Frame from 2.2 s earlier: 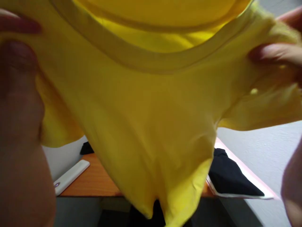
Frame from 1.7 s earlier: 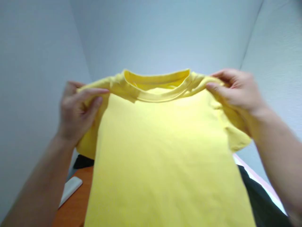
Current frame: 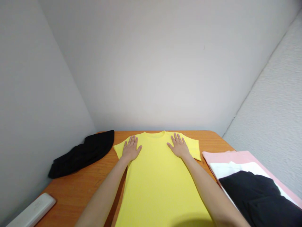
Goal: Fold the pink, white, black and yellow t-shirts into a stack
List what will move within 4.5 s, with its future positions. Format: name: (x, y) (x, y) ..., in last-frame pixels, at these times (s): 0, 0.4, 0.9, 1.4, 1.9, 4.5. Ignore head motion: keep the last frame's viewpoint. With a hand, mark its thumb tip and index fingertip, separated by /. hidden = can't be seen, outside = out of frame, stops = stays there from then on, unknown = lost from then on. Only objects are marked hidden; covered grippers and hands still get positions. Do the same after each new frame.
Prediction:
yellow t-shirt: (158, 173) (161, 176) (160, 187) (160, 191) (167, 201) (148, 198)
left hand: (141, 146)/(137, 138) (141, 146)/(138, 138) (153, 162)/(146, 152) (152, 165)/(146, 154) (147, 200)/(142, 178) outside

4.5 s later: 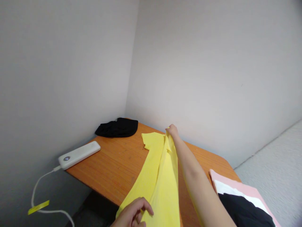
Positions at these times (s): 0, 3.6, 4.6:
yellow t-shirt: (160, 175) (160, 173) (168, 180)
left hand: (151, 225)/(151, 217) (138, 199)/(140, 199) (144, 208)/(146, 200)
right hand: (166, 129)/(168, 128) (165, 148)/(169, 143) (185, 191)/(184, 195)

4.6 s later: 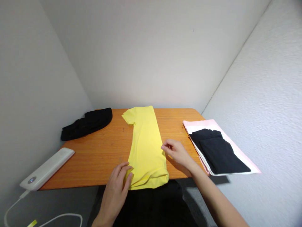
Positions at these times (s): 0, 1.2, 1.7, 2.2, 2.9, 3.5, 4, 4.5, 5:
yellow t-shirt: (146, 146) (155, 153) (156, 152) (155, 150) (153, 147) (155, 147) (155, 148) (152, 147) (150, 150)
left hand: (131, 175)/(132, 169) (137, 134)/(139, 133) (132, 124)/(131, 119) (137, 121)/(137, 119) (139, 125)/(139, 120) (146, 134)/(142, 127) (143, 129)/(143, 127) (146, 132)/(145, 126) (151, 143)/(147, 133)
right hand: (161, 147)/(162, 150) (188, 186)/(189, 188) unknown

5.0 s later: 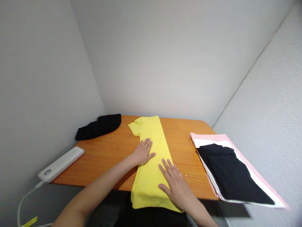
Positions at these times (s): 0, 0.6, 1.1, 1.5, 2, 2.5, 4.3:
yellow t-shirt: (154, 159) (155, 158) (151, 150) (151, 144) stops
left hand: (155, 152)/(152, 142) (154, 155)/(152, 144) (145, 142)/(143, 144) (133, 125)/(132, 123) (133, 125)/(131, 125) (142, 117)/(140, 122) unknown
right hand: (160, 183)/(160, 165) (148, 140)/(151, 130) (140, 136)/(144, 123) (140, 136)/(144, 122) (140, 136)/(144, 122) (139, 134)/(144, 123) (140, 120)/(140, 120)

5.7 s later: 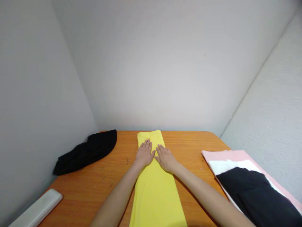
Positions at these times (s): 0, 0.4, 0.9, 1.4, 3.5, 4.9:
yellow t-shirt: (154, 177) (155, 188) (156, 199) (158, 210) (158, 187) (158, 194)
left hand: (155, 150)/(152, 143) (154, 149)/(153, 143) (146, 176)/(149, 164) (145, 197)/(153, 181) (148, 169)/(144, 161) (163, 183)/(159, 168)
right hand: (156, 154)/(156, 147) (156, 157)/(158, 147) (159, 198)/(160, 173) (172, 225)/(166, 191) (171, 166)/(172, 157) (159, 202)/(167, 179)

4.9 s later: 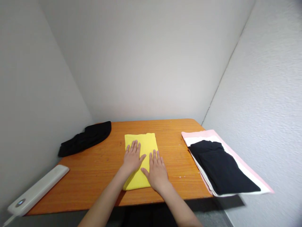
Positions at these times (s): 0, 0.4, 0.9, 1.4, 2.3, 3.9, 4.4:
yellow t-shirt: (142, 160) (142, 161) (150, 177) (163, 176) (222, 158) (192, 138) (192, 138)
right hand: (142, 166)/(150, 152) (143, 169)/(151, 154) (170, 186)/(177, 178) (187, 192)/(190, 190) (242, 171)/(245, 168) unknown

